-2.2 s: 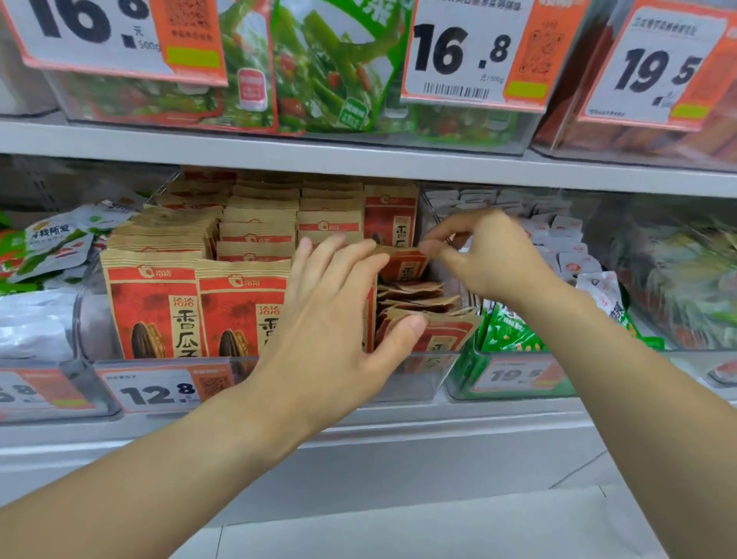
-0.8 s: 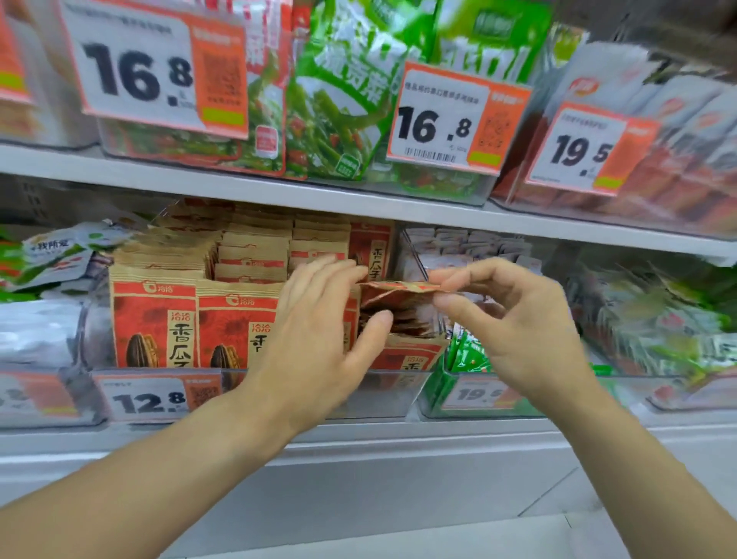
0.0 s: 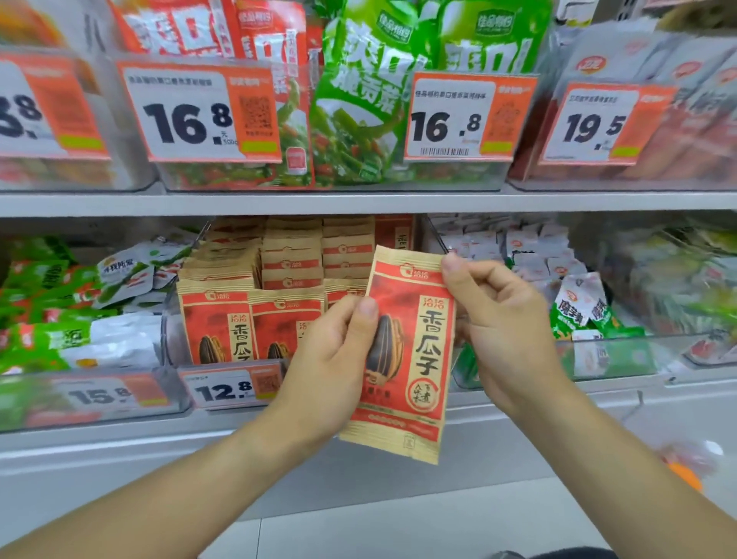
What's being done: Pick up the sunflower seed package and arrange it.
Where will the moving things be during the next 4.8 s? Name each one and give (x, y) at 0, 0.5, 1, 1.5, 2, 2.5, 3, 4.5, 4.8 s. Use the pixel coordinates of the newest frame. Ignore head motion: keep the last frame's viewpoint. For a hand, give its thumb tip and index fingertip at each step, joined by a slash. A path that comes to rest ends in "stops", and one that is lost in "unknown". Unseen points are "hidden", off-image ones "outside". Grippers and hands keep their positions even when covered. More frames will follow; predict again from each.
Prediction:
red and tan sunflower seed packet: (403, 352) (390, 326) (383, 324) (393, 340) (403, 356) (397, 331) (445, 262) (403, 322) (392, 363)
left hand: (372, 298)/(392, 322) (359, 279)/(375, 305) (326, 272)/(376, 299) (385, 291)/(379, 310) (391, 304)/(382, 346) (393, 295)/(385, 323) (409, 310)/(405, 345) (393, 293)/(381, 231) (411, 305)/(426, 273)
right hand: (445, 259)/(440, 274) (419, 303)/(416, 283) (409, 358)/(399, 293) (403, 314)/(407, 267) (410, 307)/(399, 315) (396, 367)/(403, 276) (423, 326)/(457, 238) (433, 304)/(414, 308) (420, 307)/(408, 296)

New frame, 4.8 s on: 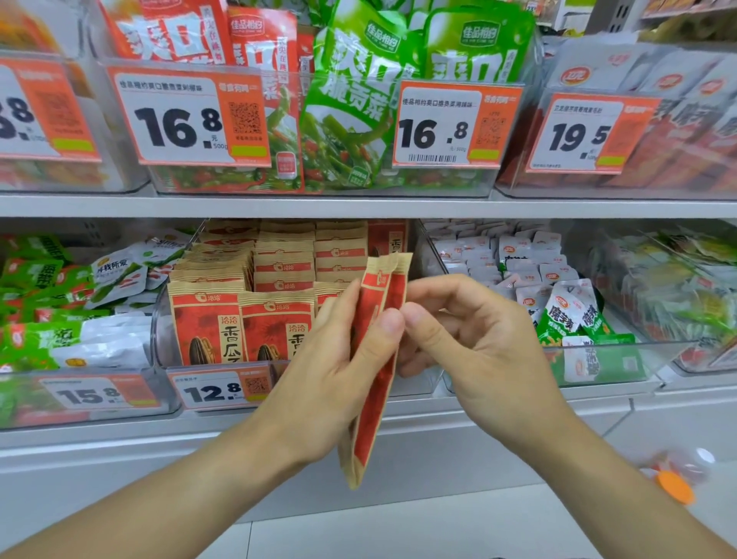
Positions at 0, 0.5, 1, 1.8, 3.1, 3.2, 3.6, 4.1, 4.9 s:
red and tan sunflower seed packet: (374, 367) (372, 355) (338, 346) (357, 350) (389, 372) (399, 345) (430, 319) (427, 319) (432, 327)
left hand: (394, 309)/(411, 277) (367, 290)/(404, 300) (330, 269)/(384, 297) (355, 287)/(382, 291) (402, 322)/(358, 251) (414, 341)/(366, 246) (427, 387)/(392, 252) (391, 380)/(397, 259) (428, 352)/(421, 284)
right hand: (403, 311)/(393, 300) (375, 349)/(382, 302) (348, 443)/(346, 294) (396, 332)/(398, 275) (414, 314)/(408, 304) (436, 295)/(431, 288) (454, 285)/(450, 260) (418, 320)/(420, 273) (464, 341)/(471, 318)

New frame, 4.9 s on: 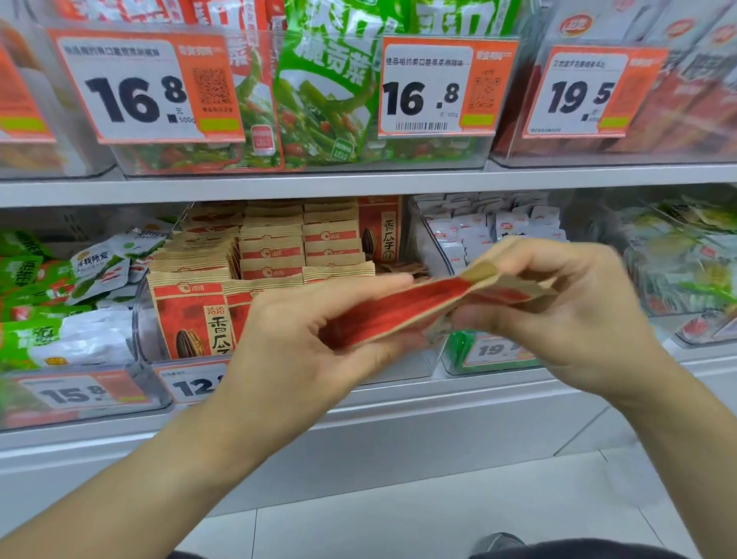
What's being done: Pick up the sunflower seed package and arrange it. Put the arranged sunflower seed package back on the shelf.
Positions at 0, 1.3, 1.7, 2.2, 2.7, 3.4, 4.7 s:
red and tan sunflower seed packet: (420, 307) (379, 259) (378, 263) hidden hidden hidden hidden
red and tan sunflower seed packet: hidden hidden hidden (393, 249) (436, 233) (391, 346) (371, 373)
left hand: (422, 335)/(412, 262) (396, 288)/(380, 255) (397, 286)/(381, 257) (401, 292)/(378, 257) (396, 261)/(389, 217) (373, 299)/(385, 332) (356, 281)/(362, 306)
right hand: (460, 321)/(467, 297) (392, 239)/(396, 228) (393, 216)/(398, 184) (417, 251)/(421, 244) (480, 182)/(493, 153) (417, 267)/(426, 298) (371, 328)/(363, 306)

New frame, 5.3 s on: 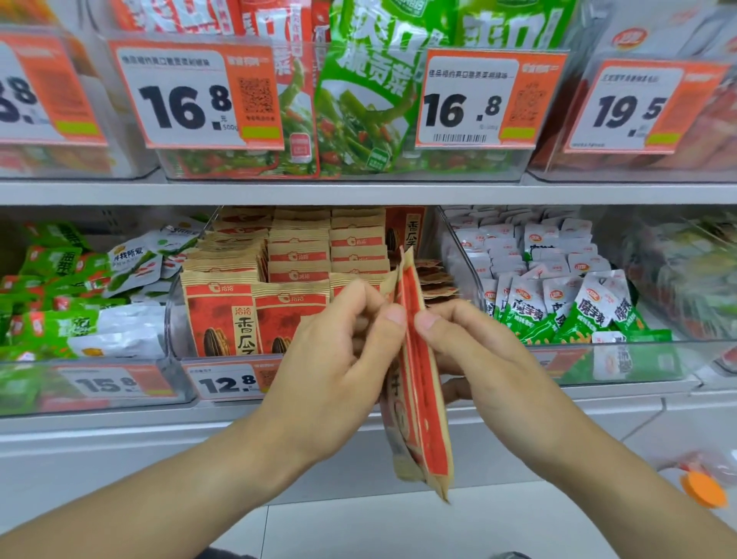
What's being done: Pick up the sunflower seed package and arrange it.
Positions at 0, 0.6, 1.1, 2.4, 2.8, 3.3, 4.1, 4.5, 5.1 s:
red and tan sunflower seed packet: (417, 375) (440, 288) (429, 289) (387, 406) (370, 382) (341, 367) (379, 367) (379, 387) (394, 408)
left hand: (409, 298)/(396, 336) (440, 377)/(445, 392) (435, 377)/(426, 388) (414, 330)/(394, 262) (363, 280)/(389, 285) (342, 263)/(391, 282) (354, 289)/(381, 307) (364, 300)/(371, 257) (392, 307)/(373, 260)
right hand: (420, 319)/(405, 340) (422, 330)/(439, 288) (452, 379)/(418, 278) (435, 322)/(412, 331) (376, 434)/(378, 298) (347, 486)/(342, 305) (406, 348)/(429, 285) (417, 340)/(416, 331) (427, 337)/(412, 328)

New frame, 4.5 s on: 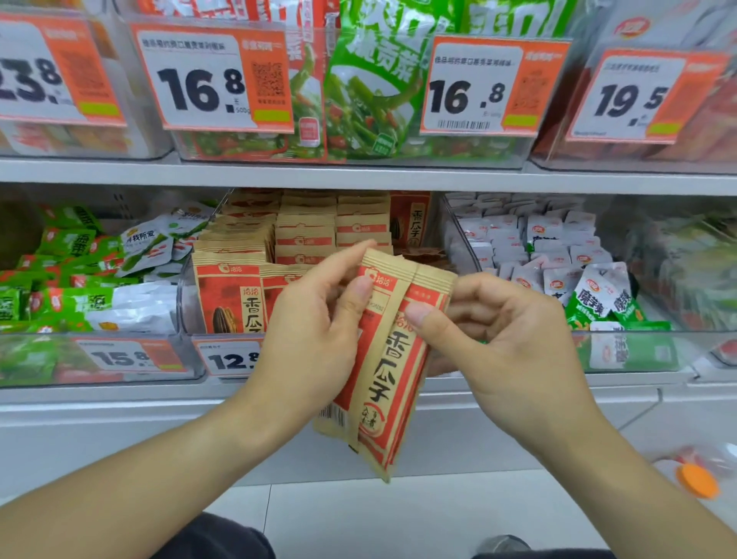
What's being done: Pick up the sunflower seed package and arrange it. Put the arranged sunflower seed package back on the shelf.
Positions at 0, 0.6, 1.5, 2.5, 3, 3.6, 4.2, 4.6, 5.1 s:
red and tan sunflower seed packet: (380, 360) (402, 379) (440, 296) (442, 314) (480, 304) (448, 272) (408, 243) stops
left hand: (368, 279)/(375, 239) (394, 285)/(378, 243) (443, 375)/(410, 235) (403, 383)/(462, 260) (428, 325)/(414, 256) (415, 319)/(402, 254) (424, 287)/(409, 255) (421, 283)/(408, 262) (419, 275)/(408, 258)
right hand: (416, 315)/(416, 307) (425, 310)/(412, 304) (460, 317)/(464, 238) (452, 311)/(467, 265) (482, 326)/(482, 280) (463, 261)/(459, 243) (421, 218)/(436, 219) (418, 230)/(431, 216) (422, 196)/(418, 176)

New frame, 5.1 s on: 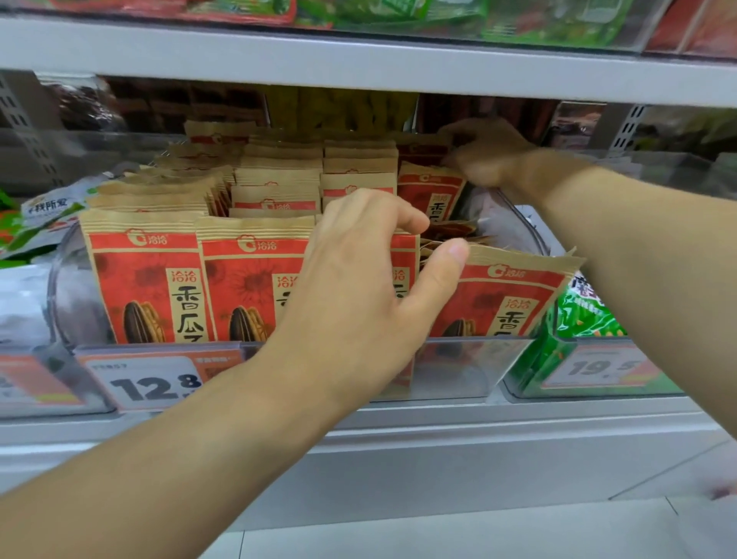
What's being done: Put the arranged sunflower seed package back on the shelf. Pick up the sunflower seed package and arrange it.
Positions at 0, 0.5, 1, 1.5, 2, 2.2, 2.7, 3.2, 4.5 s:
red and tan sunflower seed packet: (424, 152) (455, 176) hidden hidden hidden hidden hidden hidden hidden
left hand: (459, 242)/(433, 221) (455, 235)/(424, 196) (475, 230)/(425, 111) (447, 247)/(501, 263) (286, 180)/(346, 277) (292, 187)/(358, 278) (328, 182)/(413, 238) (415, 191)/(434, 252) (588, 349)/(552, 413)
right hand: (438, 155)/(432, 131) (476, 191)/(490, 178) outside (570, 239)/(507, 264) (438, 464)/(421, 382) (457, 495)/(419, 389) (542, 345)/(543, 238) unknown

